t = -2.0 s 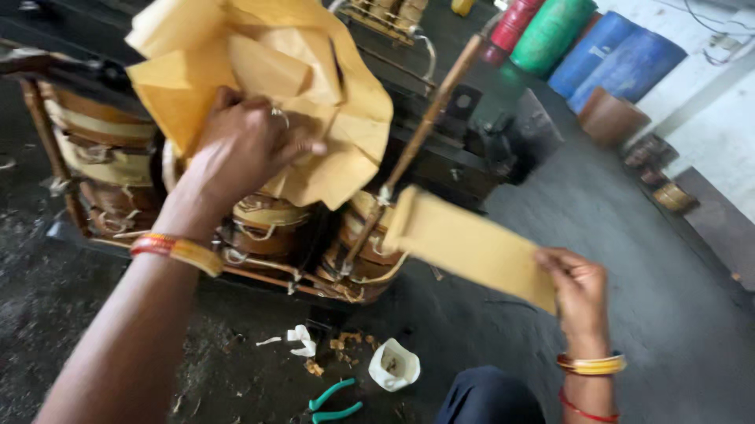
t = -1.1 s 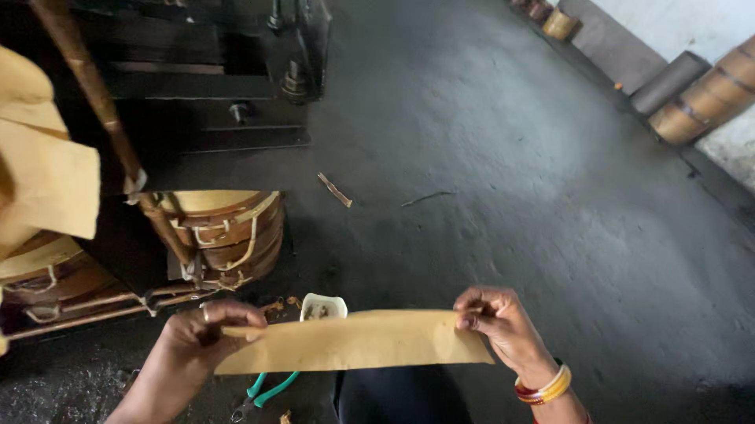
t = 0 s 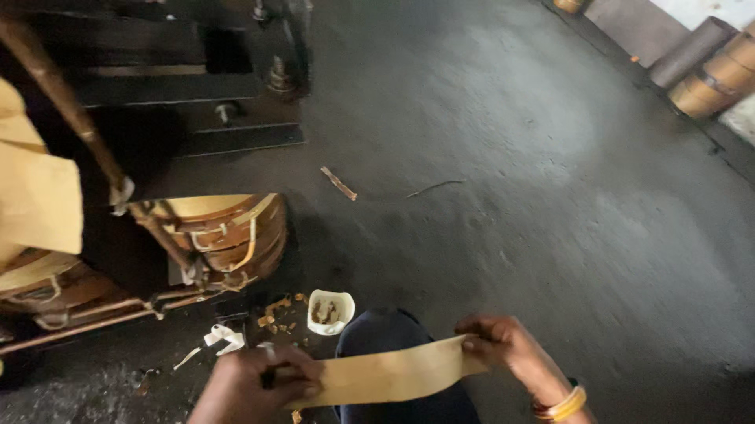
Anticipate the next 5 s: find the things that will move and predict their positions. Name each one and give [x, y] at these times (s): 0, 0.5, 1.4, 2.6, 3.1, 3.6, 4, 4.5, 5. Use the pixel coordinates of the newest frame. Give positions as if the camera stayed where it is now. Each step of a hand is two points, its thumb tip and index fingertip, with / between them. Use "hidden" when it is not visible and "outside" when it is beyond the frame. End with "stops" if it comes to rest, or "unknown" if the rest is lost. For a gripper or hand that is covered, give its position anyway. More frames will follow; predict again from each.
tan insulating paper strip: [387, 375] [372, 353] [370, 356] [221, 423] [247, 397] [288, 335] [260, 335] [207, 342] [206, 306]
left hand: [316, 386]/[316, 367] [258, 362]/[259, 348] [263, 393]/[280, 383] outside [237, 379]/[236, 386] [274, 276]/[280, 269] [249, 279]/[253, 259] [177, 281]/[180, 260] [153, 236]/[127, 217]
right hand: [466, 343]/[459, 333] [495, 337]/[501, 332] [497, 326]/[482, 331] [329, 307]/[320, 289] [326, 321]/[313, 301] [331, 312]/[322, 284] [284, 283]/[252, 277] [227, 252]/[195, 255] [178, 229]/[165, 232]

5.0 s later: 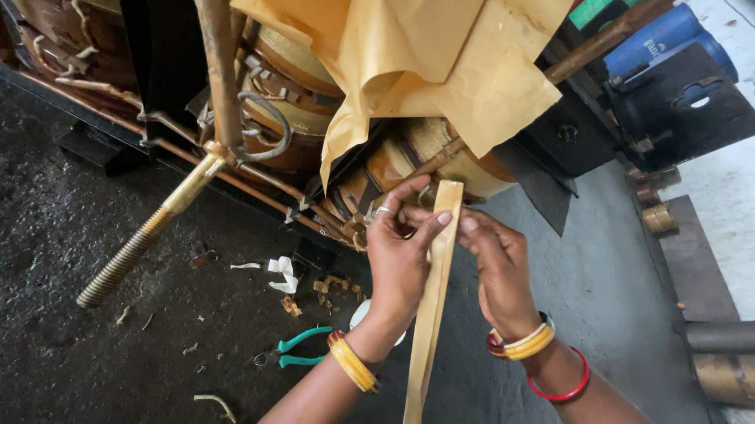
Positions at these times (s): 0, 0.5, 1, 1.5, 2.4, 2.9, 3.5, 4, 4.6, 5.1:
tan insulating paper strip: [432, 300] [482, 289] [462, 248] [471, 186] [436, 183] [363, 218] [371, 201] [392, 156] [404, 145] [458, 169]
left hand: [448, 215]/[428, 183] [408, 175]/[408, 157] [432, 167]/[429, 160] [430, 197]/[434, 179] [440, 190]/[433, 171] [434, 176]/[431, 171] [442, 171]/[433, 169] [438, 165]/[435, 144] [450, 166]/[451, 145] [452, 172]/[444, 169]
right hand: [463, 224]/[444, 216] [469, 196]/[458, 197] [454, 186]/[442, 177] [465, 188]/[461, 184] [427, 180]/[434, 189] [472, 181]/[468, 154] [463, 176]/[456, 165] [469, 172]/[456, 166] [481, 177]/[460, 154] [452, 186]/[472, 155]

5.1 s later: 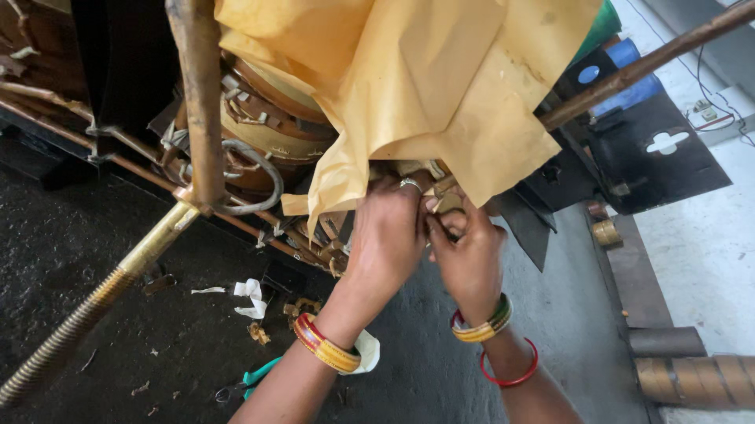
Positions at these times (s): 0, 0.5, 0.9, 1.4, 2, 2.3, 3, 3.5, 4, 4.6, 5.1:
tan insulating paper strip: [434, 200] [454, 231] [409, 224] [329, 236] [342, 213] [408, 203] [363, 175] [427, 193] [427, 195] [454, 229] [425, 230]
left hand: [428, 204]/[421, 201] [421, 208]/[426, 180] [409, 212]/[410, 192] [414, 201]/[414, 187] [418, 190]/[416, 184] [427, 191]/[418, 178] [420, 177]/[412, 184] [427, 200]/[434, 171] [426, 197]/[422, 177] [418, 202]/[426, 173] [427, 230]/[436, 188]
right hand: [428, 216]/[448, 186] [451, 254]/[458, 234] [404, 242]/[404, 246] [447, 222]/[430, 212] [427, 208]/[430, 192] [434, 206]/[424, 206] [426, 186]/[427, 187] [440, 198]/[435, 187] [434, 225]/[453, 191] [450, 254]/[471, 245] [409, 254]/[402, 260]

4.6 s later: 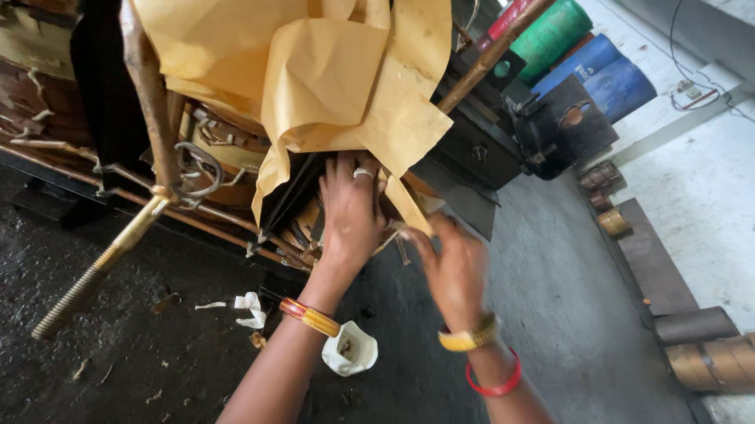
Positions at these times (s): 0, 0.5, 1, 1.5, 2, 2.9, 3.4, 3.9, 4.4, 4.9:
tan insulating paper strip: [407, 206] [371, 206] [380, 174] [392, 174] [393, 179] [394, 188] [409, 207] hidden hidden hidden
left hand: [375, 188]/[377, 161] [380, 209]/[382, 171] [379, 174]/[376, 178] [382, 173]/[383, 164] [388, 178]/[376, 172] [378, 178]/[375, 168] [379, 178]/[378, 160] [363, 176]/[369, 169] [369, 172]/[367, 171] [373, 175]/[370, 172]
right hand: [405, 228]/[424, 219] [352, 222]/[351, 231] [399, 204]/[397, 187] [395, 215]/[397, 177] [398, 206]/[409, 182] [395, 205]/[403, 188] [421, 220]/[419, 236] [357, 188]/[359, 182] [393, 202]/[391, 176] [390, 202]/[386, 178]

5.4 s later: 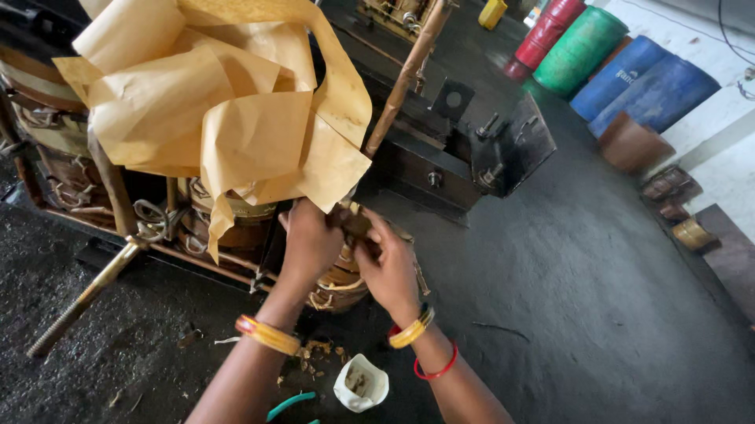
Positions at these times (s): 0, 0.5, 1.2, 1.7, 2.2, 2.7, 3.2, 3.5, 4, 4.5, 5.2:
tan insulating paper strip: [355, 221] [359, 227] [362, 214] [364, 220] [376, 223] [365, 230] [344, 218] [331, 211] [343, 212] [355, 214] [363, 209]
left hand: [333, 223]/[334, 200] [346, 235]/[342, 202] [341, 221]/[342, 201] [351, 231]/[345, 212] [354, 214]/[345, 209] [349, 217]/[342, 205] [329, 223]/[327, 214] [339, 207]/[334, 200] [344, 205]/[343, 196] [343, 204]/[344, 204] [345, 207]/[345, 192]
right hand: [358, 245]/[364, 208] [365, 246]/[370, 210] [361, 235]/[371, 207] [356, 247]/[370, 214] [386, 245]/[386, 251] [370, 238]/[365, 240] [313, 225]/[321, 226] [377, 286]/[384, 270] [361, 401]/[372, 390] [374, 408]/[372, 388] [379, 410]/[376, 384]

